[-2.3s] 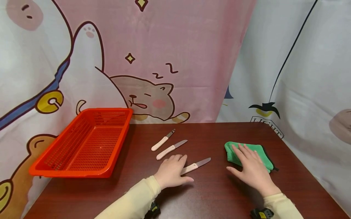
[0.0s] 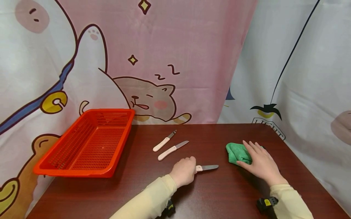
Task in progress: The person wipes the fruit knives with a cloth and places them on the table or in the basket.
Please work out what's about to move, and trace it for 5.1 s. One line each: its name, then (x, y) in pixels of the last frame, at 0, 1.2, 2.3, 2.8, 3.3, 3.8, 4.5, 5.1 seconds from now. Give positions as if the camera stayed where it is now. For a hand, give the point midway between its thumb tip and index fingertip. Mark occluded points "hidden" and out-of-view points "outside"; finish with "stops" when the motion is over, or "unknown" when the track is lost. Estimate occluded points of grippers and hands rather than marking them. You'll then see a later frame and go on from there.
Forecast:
white-handled fruit knife: (200, 168) (198, 160) (191, 152) (187, 150) (184, 147) (181, 147) (176, 159) (177, 155)
green cloth: (241, 154) (241, 154) (232, 156) (225, 155) (215, 149) (204, 145) (196, 146) (195, 144)
left hand: (198, 170) (199, 165) (194, 157) (191, 154) (189, 151) (187, 150) (185, 150) (184, 151)
right hand: (244, 152) (240, 155) (236, 156) (229, 154) (221, 149) (211, 145) (193, 149) (191, 147)

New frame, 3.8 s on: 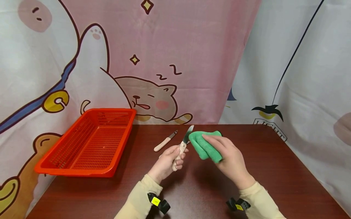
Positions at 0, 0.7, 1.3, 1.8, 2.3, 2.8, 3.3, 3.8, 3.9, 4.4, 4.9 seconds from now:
white-handled fruit knife: (183, 147) (178, 159) (178, 156) (181, 149) (182, 150) (181, 151) (179, 149) (177, 147) (177, 148) (175, 155) (175, 156)
green cloth: (206, 145) (198, 147) (197, 145) (200, 138) (205, 135) (210, 133) (214, 132) (203, 140) (201, 141) (195, 148) (193, 148)
right hand: (213, 146) (194, 149) (193, 147) (199, 141) (205, 137) (212, 134) (217, 133) (205, 142) (202, 144) (193, 150) (191, 150)

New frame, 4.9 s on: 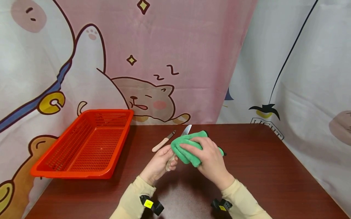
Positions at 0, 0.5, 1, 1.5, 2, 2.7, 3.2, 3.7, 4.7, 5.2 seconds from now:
white-handled fruit knife: (173, 156) (176, 150) (178, 149) (178, 149) (177, 148) (177, 148) (176, 149) (176, 152) (179, 149) (179, 150)
green cloth: (191, 148) (195, 143) (201, 137) (206, 134) (211, 133) (202, 141) (196, 146) (195, 148) (202, 139) (208, 136)
right hand: (189, 150) (194, 144) (202, 138) (209, 135) (215, 133) (205, 142) (197, 148) (194, 149) (206, 139) (213, 136)

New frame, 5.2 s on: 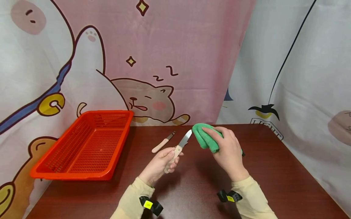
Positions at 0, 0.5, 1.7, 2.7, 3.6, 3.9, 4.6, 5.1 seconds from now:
white-handled fruit knife: (178, 150) (177, 148) (174, 141) (175, 138) (178, 141) stops
green cloth: (207, 137) (209, 139) (209, 138) (194, 145) (193, 144) (200, 141) (205, 138) (211, 135)
left hand: (183, 154) (182, 151) (178, 143) (173, 139) (179, 140) stops
right hand: (213, 137) (215, 138) (215, 139) (200, 145) (197, 145) (204, 141) (211, 139) (216, 136)

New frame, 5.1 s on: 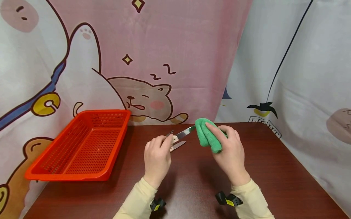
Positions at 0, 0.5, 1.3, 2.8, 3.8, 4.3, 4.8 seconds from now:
green cloth: (209, 134) (193, 144) (190, 146) (206, 137) (203, 140) (188, 150) (188, 149)
right hand: (215, 135) (198, 144) (194, 146) (212, 137) (209, 140) (192, 149) (192, 149)

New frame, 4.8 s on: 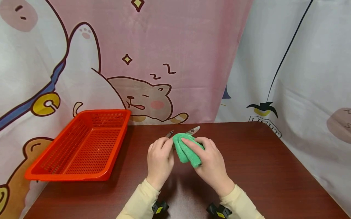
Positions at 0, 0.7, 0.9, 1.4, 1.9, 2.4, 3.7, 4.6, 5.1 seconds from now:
white-handled fruit knife: (175, 141) (176, 142) (177, 141) (178, 140) (178, 140) (176, 140) (165, 123) (117, 109) (99, 118)
green cloth: (188, 149) (190, 147) (192, 145) (200, 140) (204, 138) (213, 133) (218, 132) stops
left hand: (176, 144) (179, 142) (178, 142) (178, 141) (178, 141) (177, 141) (164, 123) (118, 113) (102, 121)
right hand: (192, 149) (194, 147) (196, 146) (205, 141) (210, 138) (219, 134) (224, 132) stops

